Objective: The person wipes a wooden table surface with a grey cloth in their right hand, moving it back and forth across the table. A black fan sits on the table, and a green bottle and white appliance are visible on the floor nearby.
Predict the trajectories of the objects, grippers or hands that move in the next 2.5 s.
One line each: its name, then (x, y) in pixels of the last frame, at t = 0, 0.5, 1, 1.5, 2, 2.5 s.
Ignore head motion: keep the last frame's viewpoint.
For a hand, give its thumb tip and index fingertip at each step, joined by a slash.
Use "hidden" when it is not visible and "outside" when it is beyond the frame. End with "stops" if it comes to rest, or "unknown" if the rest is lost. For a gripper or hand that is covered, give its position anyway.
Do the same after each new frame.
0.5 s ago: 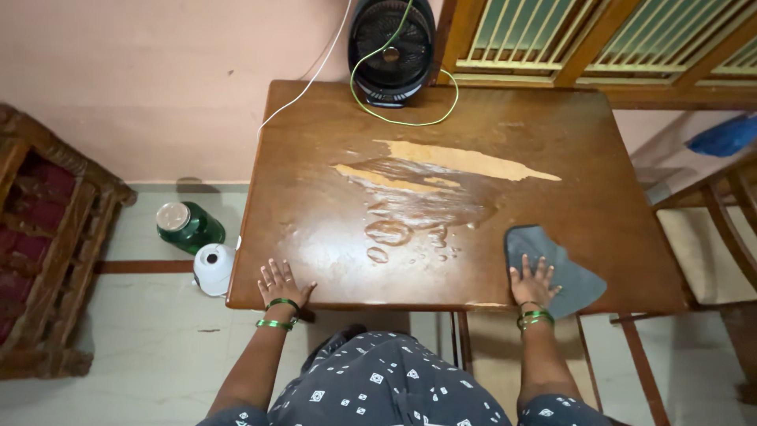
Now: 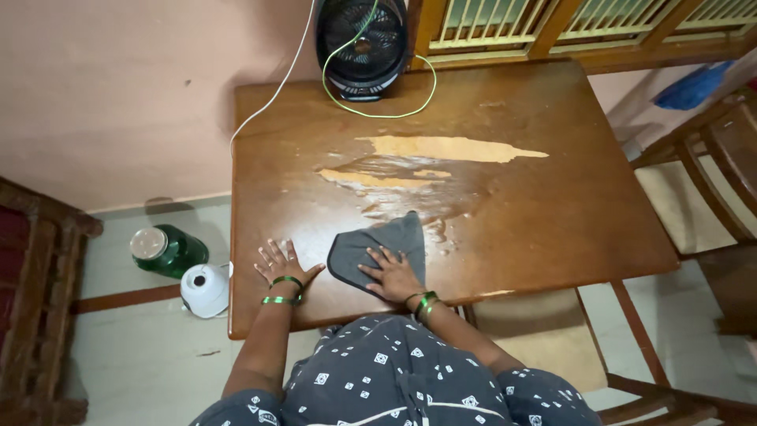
grey cloth: (378, 253) (508, 245) (388, 239) (543, 250) (441, 204) (598, 208)
left hand: (324, 267)/(288, 239) (321, 257)/(293, 228) (320, 253)/(296, 226) (318, 252)/(295, 225) (311, 238)/(290, 224) (319, 253)/(297, 238)
right hand: (373, 284)/(368, 262) (462, 244)/(484, 227) (378, 270)/(377, 245) (499, 241)/(523, 229) (427, 230)/(428, 206) (559, 197)/(584, 193)

